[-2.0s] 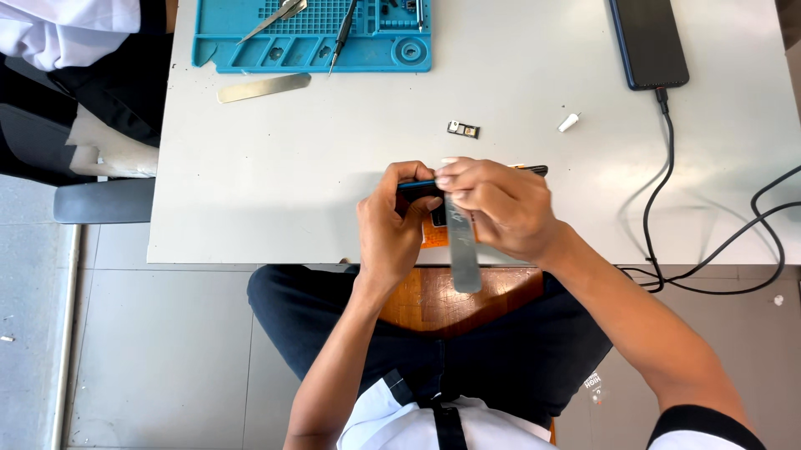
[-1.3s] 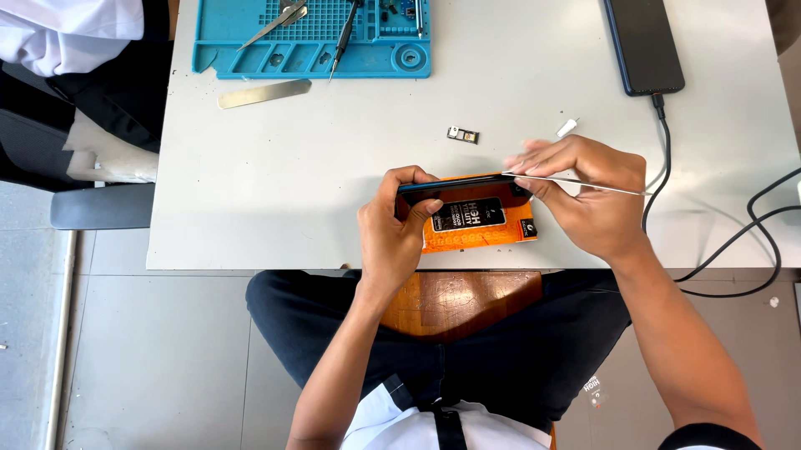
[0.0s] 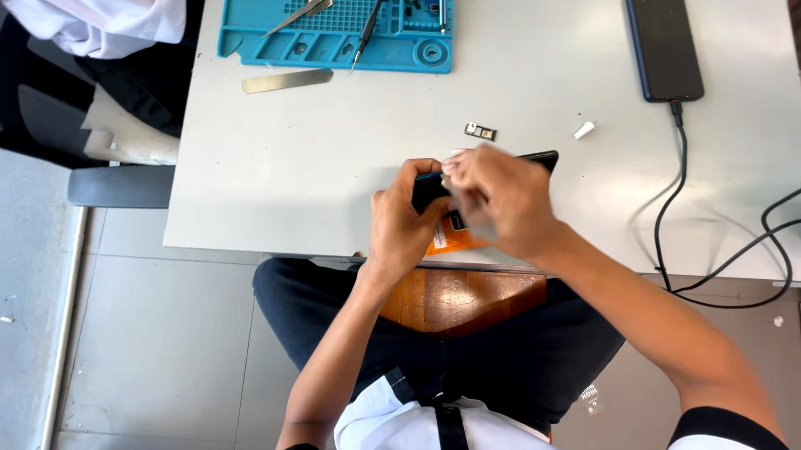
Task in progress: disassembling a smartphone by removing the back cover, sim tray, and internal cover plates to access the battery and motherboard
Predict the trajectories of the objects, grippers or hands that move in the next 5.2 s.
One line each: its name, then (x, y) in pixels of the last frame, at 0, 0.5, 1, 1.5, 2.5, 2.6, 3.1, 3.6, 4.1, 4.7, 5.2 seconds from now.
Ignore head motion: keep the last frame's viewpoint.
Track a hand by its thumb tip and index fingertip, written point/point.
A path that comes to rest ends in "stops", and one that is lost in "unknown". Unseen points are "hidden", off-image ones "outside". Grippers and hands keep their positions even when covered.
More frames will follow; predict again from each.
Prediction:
blue-edged smartphone: (482, 179) (480, 185) (504, 162) (490, 166) (506, 168) (512, 179) (524, 180) (520, 178) (522, 177) (522, 169) (508, 173)
flat metal pry tool: (469, 210) (575, 237) (618, 219) (629, 235) (618, 259) (630, 264) (796, 190) (786, 196) (664, 279) outside (770, 194)
left hand: (449, 198)/(436, 174) (487, 190)/(454, 167) (539, 182)/(501, 112) (534, 171)/(481, 117) (540, 168)/(513, 131) (535, 176)/(539, 149) (551, 179)/(532, 143) (548, 176)/(534, 140) (541, 172)/(536, 146) (544, 175)/(532, 124) (540, 173)/(508, 125)
right hand: (442, 172)/(463, 190) (518, 191)/(538, 213) (551, 168)/(572, 197) (560, 196)/(583, 222) (549, 170)/(567, 205) (533, 160)/(553, 197) (603, 167)/(639, 181) (594, 161)/(624, 178) (586, 167)/(602, 203) (636, 156)/(661, 159) (577, 154)/(592, 159)

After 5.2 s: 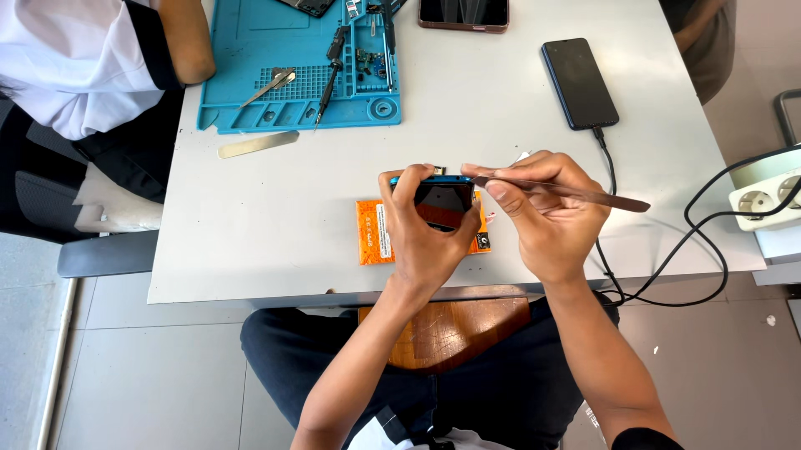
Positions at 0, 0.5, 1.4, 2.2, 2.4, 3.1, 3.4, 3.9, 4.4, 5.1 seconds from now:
blue-edged smartphone: (442, 202) (456, 196) (408, 186) (422, 205) (424, 206) (440, 211) (452, 223) (489, 268) (451, 322) (436, 181)
flat metal pry tool: (563, 191) (568, 169) (541, 116) (437, 185) stops
left hand: (472, 200)/(431, 163) (477, 207)/(451, 170) (456, 186)/(360, 135) (464, 228)/(408, 149) (462, 224)/(420, 158) (450, 232)/(457, 189) (454, 240)/(477, 205) (472, 255)/(518, 227) (481, 348)/(440, 264) (462, 207)/(423, 138)
right hand: (487, 181)/(500, 183) (497, 176)/(518, 179) (509, 171)/(518, 153) (458, 196)/(457, 188) (459, 200)/(460, 181) (485, 224)/(478, 211) (494, 245)/(487, 248) (499, 251)/(491, 248) (498, 352)/(496, 329) (474, 173)/(465, 169)

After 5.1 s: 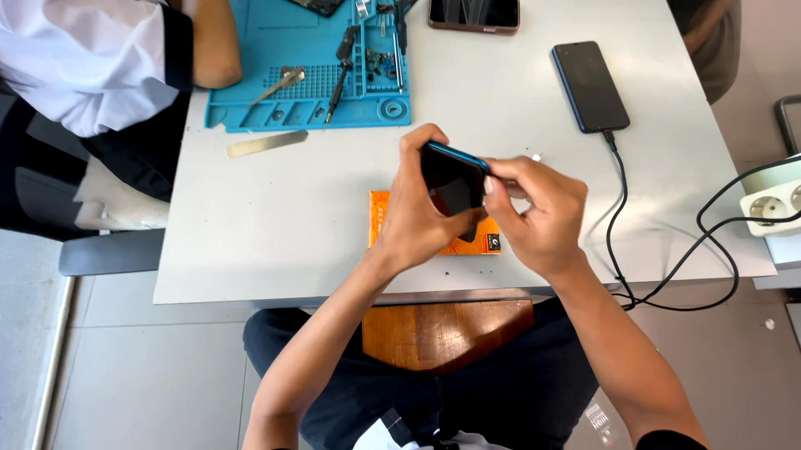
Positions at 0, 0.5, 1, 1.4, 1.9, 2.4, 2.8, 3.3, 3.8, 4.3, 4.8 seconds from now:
blue-edged smartphone: (453, 184) (431, 179) (421, 177) (412, 175) (413, 175) (407, 168) (393, 165) (389, 171) (377, 167) (414, 204) (438, 207)
flat metal pry tool: (466, 188) (466, 188) (466, 188) (466, 188) (466, 188) (466, 188) (466, 188) (466, 188) (441, 182) (496, 129) (512, 165)
left hand: (479, 210)/(441, 140) (461, 191)/(416, 131) (448, 174)/(391, 124) (437, 168)/(385, 132) (432, 158)/(381, 127) (415, 142)/(372, 116) (392, 139)/(359, 126) (382, 141)/(354, 133) (415, 172)/(339, 115) (450, 215)/(393, 162) (468, 213)/(421, 177)
right hand: (493, 176)/(484, 172) (466, 165)/(452, 161) (457, 196)/(452, 183) (463, 219)/(445, 179) (461, 221)/(443, 174) (460, 219)/(436, 175) (449, 213)/(425, 174) (444, 220)/(420, 181) (466, 198)/(469, 173) (501, 147)/(504, 142) (505, 189)/(520, 183)

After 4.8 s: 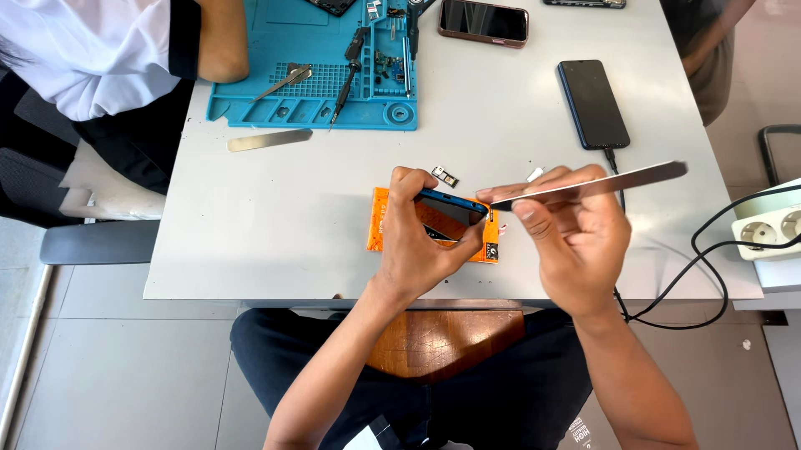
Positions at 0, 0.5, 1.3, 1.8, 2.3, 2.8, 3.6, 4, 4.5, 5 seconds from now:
blue-edged smartphone: (448, 215) (450, 208) (454, 210) (457, 198) (459, 186) (459, 191) (457, 190) (451, 191) (452, 199) (458, 206)
flat metal pry tool: (588, 188) (582, 186) (530, 263) (510, 243) (568, 172) (593, 146) (517, 202) (473, 246) (486, 224) (470, 145)
left hand: (477, 222)/(433, 184) (474, 216)/(435, 178) (475, 215)/(443, 181) (475, 205)/(449, 171) (480, 202)/(449, 153) (477, 204)/(443, 156) (475, 203)/(449, 160) (471, 192)/(448, 164) (469, 195)/(455, 171) (479, 212)/(458, 175)
right hand: (521, 201)/(536, 196) (515, 198)/(531, 193) (494, 206)/(511, 231) (494, 180)/(502, 204) (492, 164)/(502, 170) (497, 162)/(511, 168) (481, 164)/(494, 181) (472, 171)/(472, 197) (467, 177)/(484, 196) (467, 179)/(491, 191)

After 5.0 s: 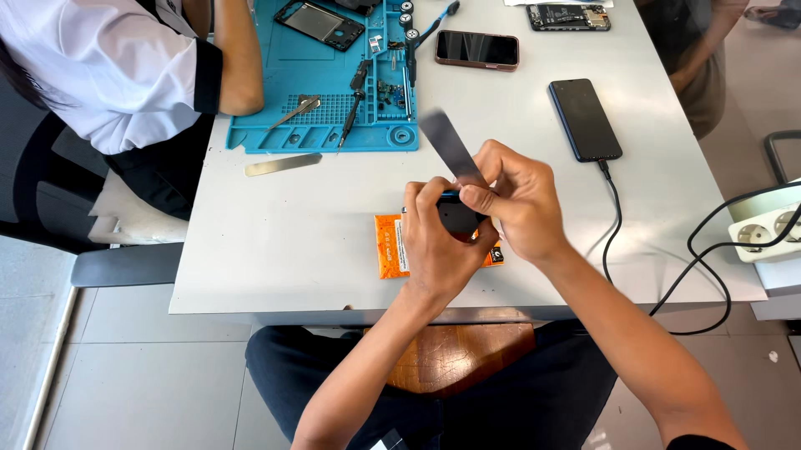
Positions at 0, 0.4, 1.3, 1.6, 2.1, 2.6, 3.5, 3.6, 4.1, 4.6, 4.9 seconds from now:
blue-edged smartphone: (456, 214) (457, 211) (450, 208) (452, 214) (451, 214) (465, 209) (443, 226) stops
flat metal pry tool: (456, 155) (587, 124) (487, 243) (499, 252) (521, 267) (544, 284) (560, 220) (560, 218) (508, 266) (474, 266) (457, 269)
left hand: (476, 219)/(454, 185) (480, 213)/(440, 165) (466, 215)/(432, 186) (470, 223)/(436, 192) (471, 219)/(435, 191) (461, 210)/(469, 199) (432, 233)/(399, 223) stops
right hand: (463, 188)/(485, 198) (560, 153)/(557, 147) (445, 204)/(461, 222) (449, 187)/(475, 193) (434, 185)/(459, 200) (506, 219)/(527, 235) (519, 214)/(526, 217) (517, 212)/(526, 216) (487, 223)/(489, 232) (449, 220)/(455, 231) (435, 226)/(440, 235)

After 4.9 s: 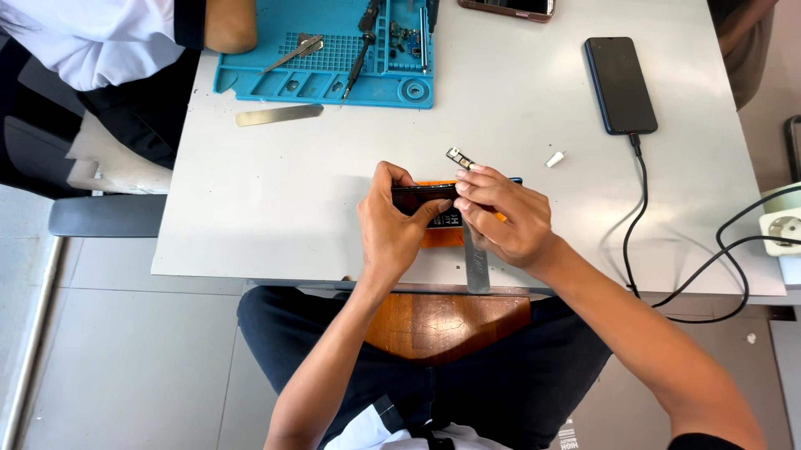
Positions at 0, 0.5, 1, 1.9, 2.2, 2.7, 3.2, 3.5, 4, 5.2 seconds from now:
blue-edged smartphone: (453, 196) (450, 198) (445, 196) (459, 198) (457, 197) (455, 195) (436, 202) (436, 192) (425, 192) (468, 194)
flat metal pry tool: (474, 247) (557, 173) (486, 177) (440, 234) (430, 222) (483, 213) (554, 200) (569, 184) (486, 226) (618, 186)
left hand: (447, 200)/(410, 189) (448, 203)/(411, 190) (445, 203)/(408, 187) (423, 205)/(407, 188) (413, 214)/(404, 189) (416, 213)/(402, 185) (479, 198)/(421, 176) (461, 192)/(409, 171) (455, 192)/(412, 174) (480, 210)/(474, 165)
right hand: (454, 198)/(458, 208) (488, 179)/(505, 176) (438, 184)/(446, 185) (406, 196)/(419, 211) (400, 189)/(422, 217) (397, 183)/(416, 192) (471, 197)/(496, 205) (500, 179)/(517, 180) (452, 196)/(466, 212) (531, 175)/(563, 192)

